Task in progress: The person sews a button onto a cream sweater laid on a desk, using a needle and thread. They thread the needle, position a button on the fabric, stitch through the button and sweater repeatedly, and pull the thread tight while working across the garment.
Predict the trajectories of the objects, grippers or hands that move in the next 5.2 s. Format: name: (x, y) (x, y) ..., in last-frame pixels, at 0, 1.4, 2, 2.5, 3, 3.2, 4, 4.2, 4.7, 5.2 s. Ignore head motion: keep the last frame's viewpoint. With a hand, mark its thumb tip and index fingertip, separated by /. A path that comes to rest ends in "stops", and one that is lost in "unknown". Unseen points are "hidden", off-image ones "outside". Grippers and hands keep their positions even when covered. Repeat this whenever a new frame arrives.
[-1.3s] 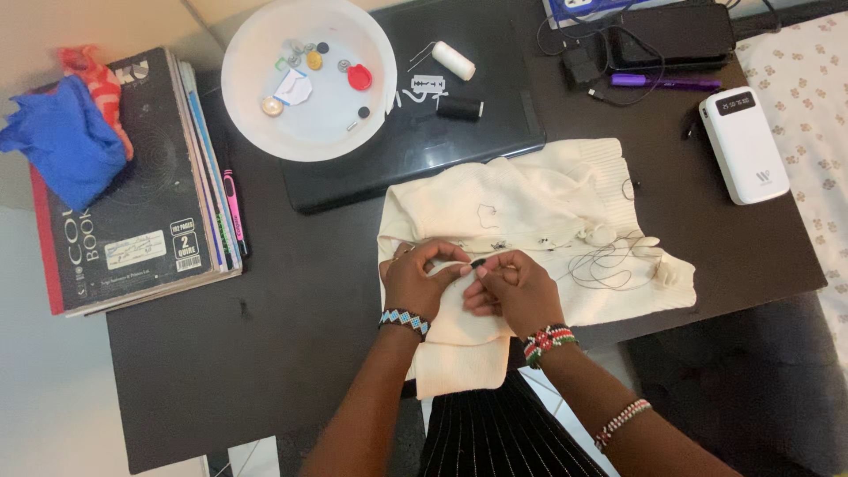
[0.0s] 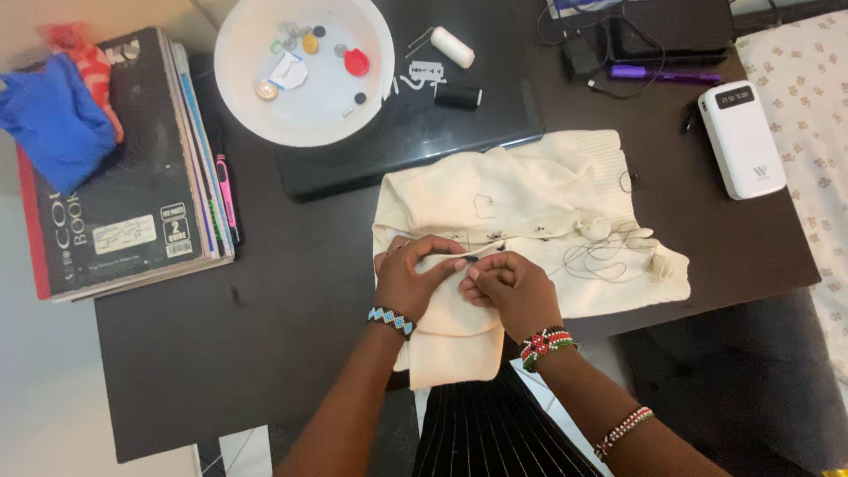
needle with black thread: (474, 265) (582, 158) (512, 201) (503, 217) (487, 238) (493, 218) (503, 188) (511, 182) (496, 186) (523, 205)
right hand: (476, 270)/(476, 272) (598, 82)/(588, 85) (522, 206)/(507, 193) (502, 221)/(505, 222) (486, 244)/(480, 238) (485, 213)/(489, 211) (530, 184)/(540, 214) (505, 180)/(508, 200) (522, 195)/(519, 223) (529, 231)/(535, 233)

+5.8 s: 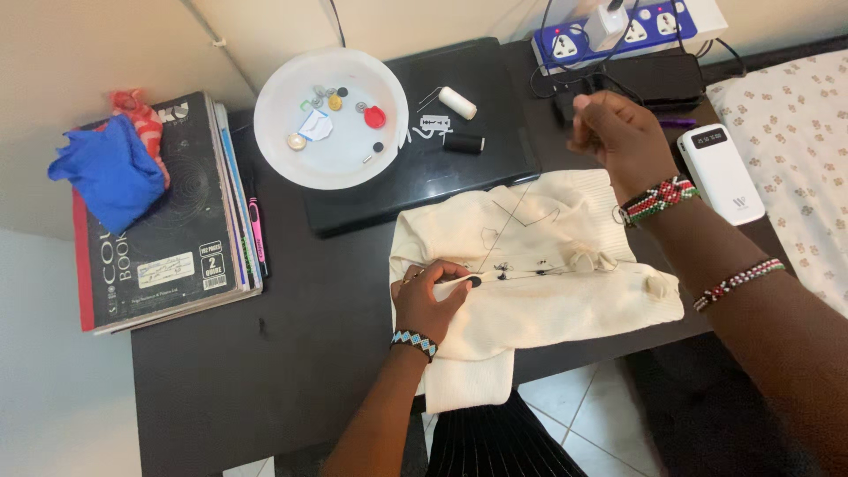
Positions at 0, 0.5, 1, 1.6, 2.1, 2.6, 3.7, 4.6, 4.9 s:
needle with black thread: (527, 196) (532, 214) (527, 219) (535, 217) stops
left hand: (479, 278)/(472, 272) (476, 284)/(468, 275) (473, 286)/(465, 276) (472, 284)/(466, 276) (469, 283)/(463, 277) (469, 283)/(462, 275) (462, 287)/(456, 279) stops
right hand: (566, 90)/(568, 120) (578, 181)/(581, 207) (533, 294)/(532, 280) (589, 244)/(579, 221) (614, 264)/(618, 260) (617, 219)/(622, 216) (645, 287)/(643, 289) (608, 264)/(607, 254) (601, 279)/(592, 279)

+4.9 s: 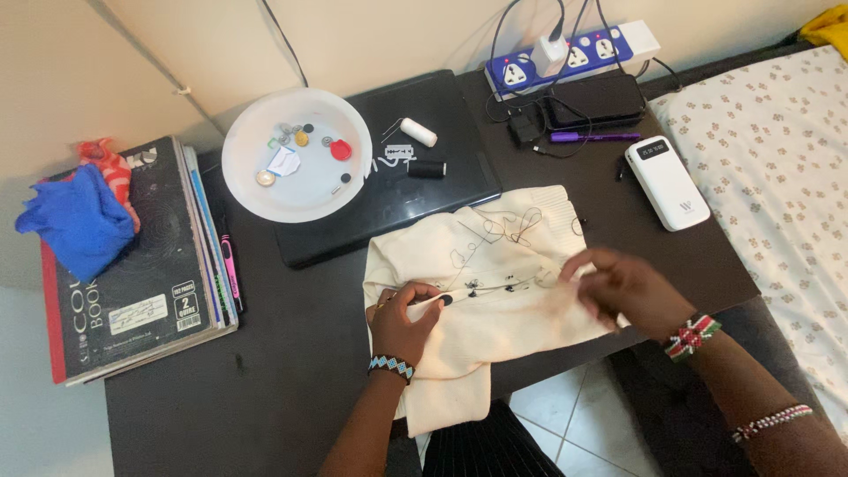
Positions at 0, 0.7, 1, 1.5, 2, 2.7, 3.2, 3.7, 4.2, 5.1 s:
needle with black thread: (504, 231) (502, 231) (504, 231) (500, 237) (492, 237) (509, 233) (520, 226) (507, 229) stops
right hand: (574, 290)/(566, 289) (602, 298)/(603, 320) (628, 259)/(612, 251) (460, 280)/(468, 283) (471, 245)/(465, 253) (529, 197)/(525, 205) (553, 234)/(542, 236) (483, 293)/(477, 280) (467, 281)/(468, 283) (473, 284)/(472, 290)

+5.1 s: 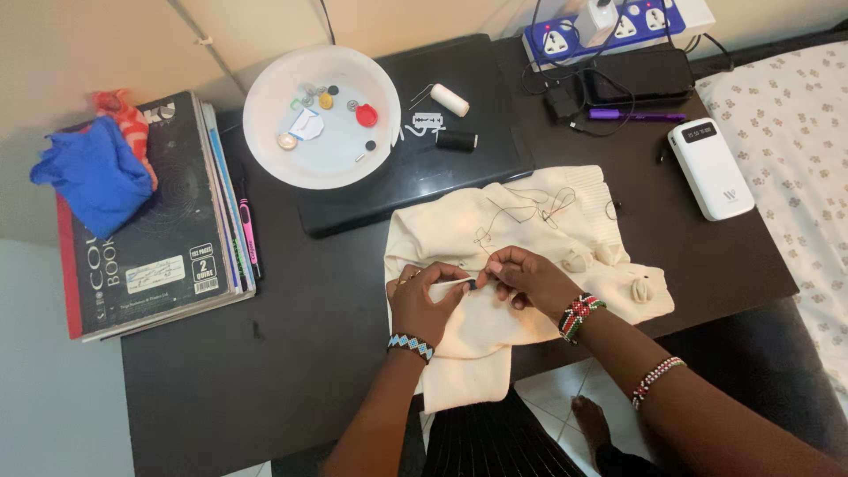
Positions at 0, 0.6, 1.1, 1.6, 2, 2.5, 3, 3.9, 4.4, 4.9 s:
right hand: (491, 263)/(488, 270) (505, 263)/(500, 269) (574, 276)/(570, 280) (565, 222)/(560, 206) (504, 218)/(505, 213) (497, 269)/(487, 265) (494, 267)/(487, 270) (495, 273)/(486, 270) stops

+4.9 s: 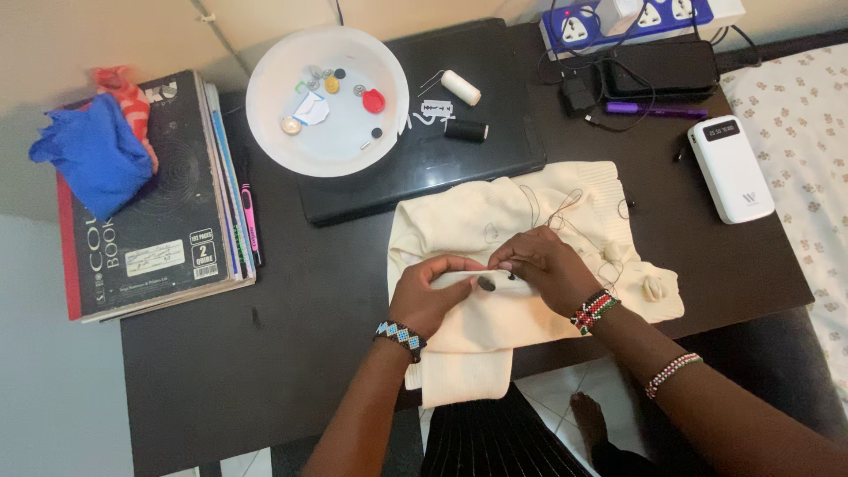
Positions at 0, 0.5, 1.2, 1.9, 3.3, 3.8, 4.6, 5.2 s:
left hand: (475, 285)/(476, 276) (463, 276)/(470, 263) (457, 280)/(463, 269) (457, 277)/(464, 267) (472, 296)/(464, 281) (477, 258)/(467, 254) (484, 257)/(480, 255) (474, 263)/(465, 256)
right hand: (503, 269)/(494, 265) (500, 270)/(494, 268) (501, 266)/(494, 265) (500, 264)/(493, 261) (517, 257)/(508, 257) (522, 254)/(515, 247) (491, 258)/(493, 253) (495, 256)/(486, 251)

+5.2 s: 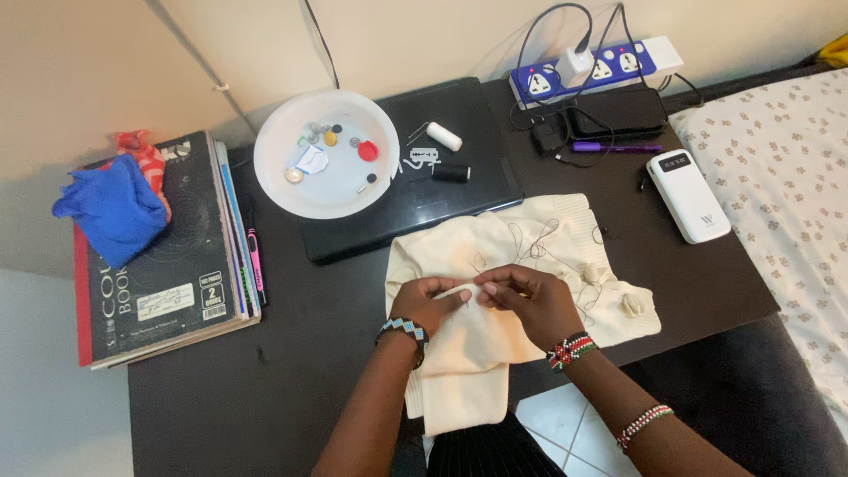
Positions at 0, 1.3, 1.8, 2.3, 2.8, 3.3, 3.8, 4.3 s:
right hand: (488, 287)/(479, 282) (497, 286)/(493, 281) (505, 274)/(495, 273) (490, 285)/(484, 284) (487, 289)/(477, 292) (492, 290)/(485, 287) (483, 278)/(485, 266) (485, 273)/(482, 267)

